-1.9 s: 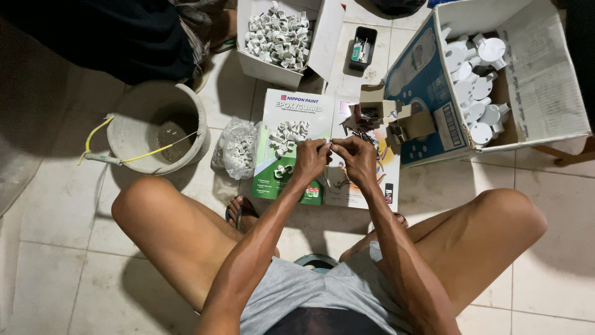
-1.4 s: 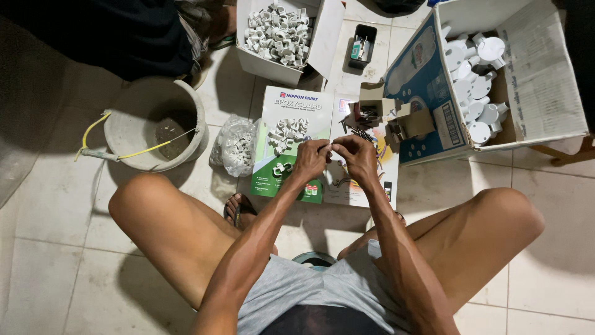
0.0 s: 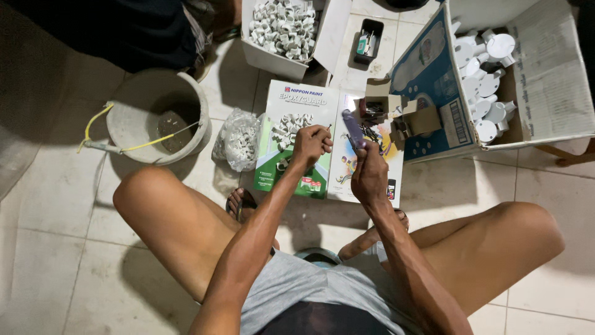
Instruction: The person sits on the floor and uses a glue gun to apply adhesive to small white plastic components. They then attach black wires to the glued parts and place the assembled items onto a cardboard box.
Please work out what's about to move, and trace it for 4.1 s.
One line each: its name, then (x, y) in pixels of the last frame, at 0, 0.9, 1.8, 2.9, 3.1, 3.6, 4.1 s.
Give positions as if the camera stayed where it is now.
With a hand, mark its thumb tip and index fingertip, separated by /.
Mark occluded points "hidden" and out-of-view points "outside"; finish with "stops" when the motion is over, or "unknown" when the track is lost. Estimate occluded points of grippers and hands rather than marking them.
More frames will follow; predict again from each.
right hand: (364, 150)/(359, 151) (358, 149)/(357, 154) (365, 148)/(362, 155) (361, 149)/(358, 156) (355, 153)/(353, 161) (351, 154)/(352, 164) (357, 150)/(353, 164)

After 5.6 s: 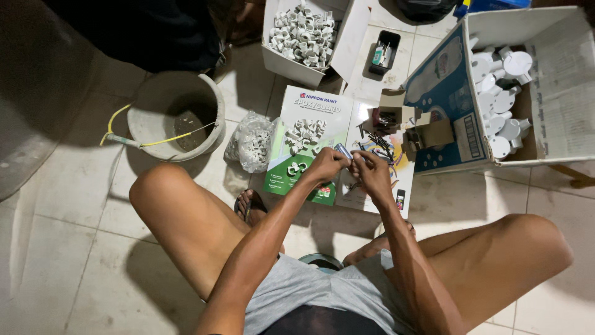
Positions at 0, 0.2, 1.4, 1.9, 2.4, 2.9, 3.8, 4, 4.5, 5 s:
white plastic cable clip: (350, 163) (352, 165) (328, 90) hidden hidden hidden hidden hidden hidden hidden
white plastic cable clip: hidden hidden hidden hidden (323, 146) (320, 148) (332, 157) (336, 157) stops
small black nail: hidden hidden hidden hidden hidden hidden (370, 156) (353, 155) (343, 156) (345, 155)
left hand: (350, 163)/(353, 166) (352, 163)/(352, 168) (316, 157)/(311, 156) (319, 150)/(320, 148) (328, 147)/(326, 147) (328, 156)/(328, 158) (340, 163)/(333, 160) (342, 163)/(336, 161) (338, 162)/(334, 162) (337, 162)/(339, 161)
right hand: (354, 154)/(351, 153) (355, 155)/(353, 156) (319, 93)/(321, 87) (387, 151)/(388, 148) (371, 168)/(376, 163) (380, 165)/(386, 151) (373, 154)/(376, 150) (356, 156)/(360, 151) (344, 155)/(347, 153) (349, 154)/(351, 154)

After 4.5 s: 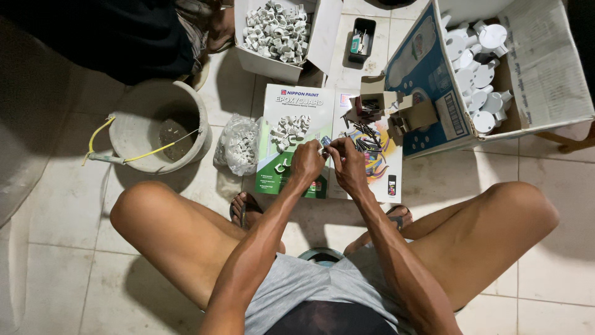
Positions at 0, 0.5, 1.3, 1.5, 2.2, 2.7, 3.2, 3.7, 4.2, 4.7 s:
blue-handled screwdriver: (328, 143) (328, 143) (328, 143) (328, 143) (328, 143) (328, 143) (328, 143) (321, 150) (287, 156) (296, 160)
left hand: (324, 155)/(321, 155) (323, 155)/(325, 154) (322, 155)/(325, 154) (320, 154)/(325, 155) (320, 155)/(324, 154) (320, 154)/(323, 154) (318, 155)/(323, 154) (319, 151)/(324, 153) (319, 144)/(324, 148) (317, 146)/(322, 152)
right hand: (328, 147)/(331, 145) (333, 146)/(335, 145) (326, 153)/(328, 153) (324, 151)/(325, 153) (325, 149)/(325, 154) (326, 150)/(324, 153) (325, 151)/(324, 153) (332, 160)/(343, 153) (340, 157)/(344, 151) (335, 166)/(339, 160)

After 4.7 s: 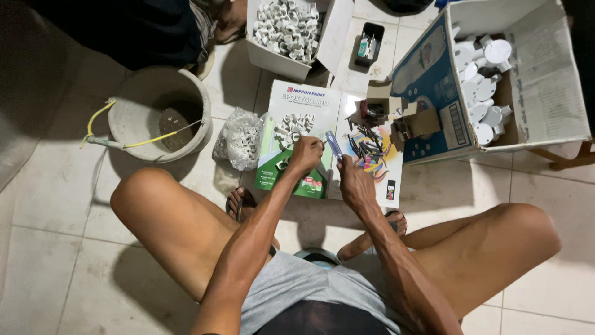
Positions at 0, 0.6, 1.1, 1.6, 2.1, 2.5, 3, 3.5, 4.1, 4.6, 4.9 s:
blue-handled screwdriver: (337, 150) (340, 153) (353, 145) (355, 138) (351, 140) (351, 140) (356, 136) (343, 146) (348, 141) (345, 144) (342, 153)
left hand: (320, 146)/(325, 152) (322, 141)/(325, 147) (322, 143)/(326, 149) (324, 143)/(324, 153) (321, 141)/(326, 146) (324, 142)/(328, 147) (321, 141)/(325, 148) (322, 143)/(326, 145) (321, 147)/(324, 153) (319, 141)/(324, 144) (324, 137)/(329, 140)
right hand: (338, 166)/(342, 161) (339, 168)/(342, 166) (350, 158)/(352, 158) (348, 157)/(352, 151) (348, 158)/(351, 156) (348, 157)/(349, 150) (354, 154)/(353, 151) (339, 163)/(344, 162) (344, 158)/(347, 151) (343, 160)/(344, 162) (344, 163)/(350, 164)

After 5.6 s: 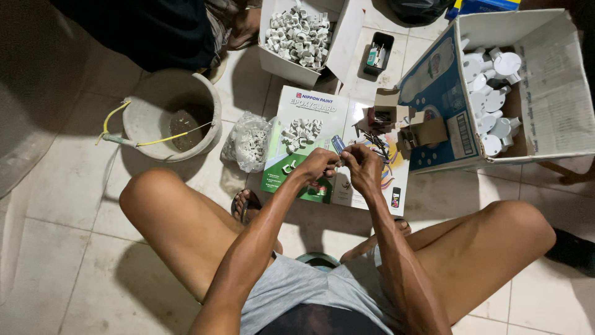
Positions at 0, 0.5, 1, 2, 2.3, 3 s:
white plastic cable clip: (338, 161) (330, 164) (331, 88) hidden hidden hidden
white plastic cable clip: hidden hidden hidden (322, 152) (325, 156) (342, 151)
small black nail: hidden hidden hidden hidden (373, 153) (360, 144)
left hand: (340, 157)/(339, 163) (299, 133)/(297, 136) (301, 169)/(302, 161) (327, 161)/(325, 150) (332, 161)/(326, 156) (346, 153)/(344, 149)
right hand: (343, 152)/(344, 151) (331, 160)/(335, 159) (331, 83)/(337, 80) (369, 164)/(371, 158) (374, 161)/(373, 155) (362, 147)/(364, 143)

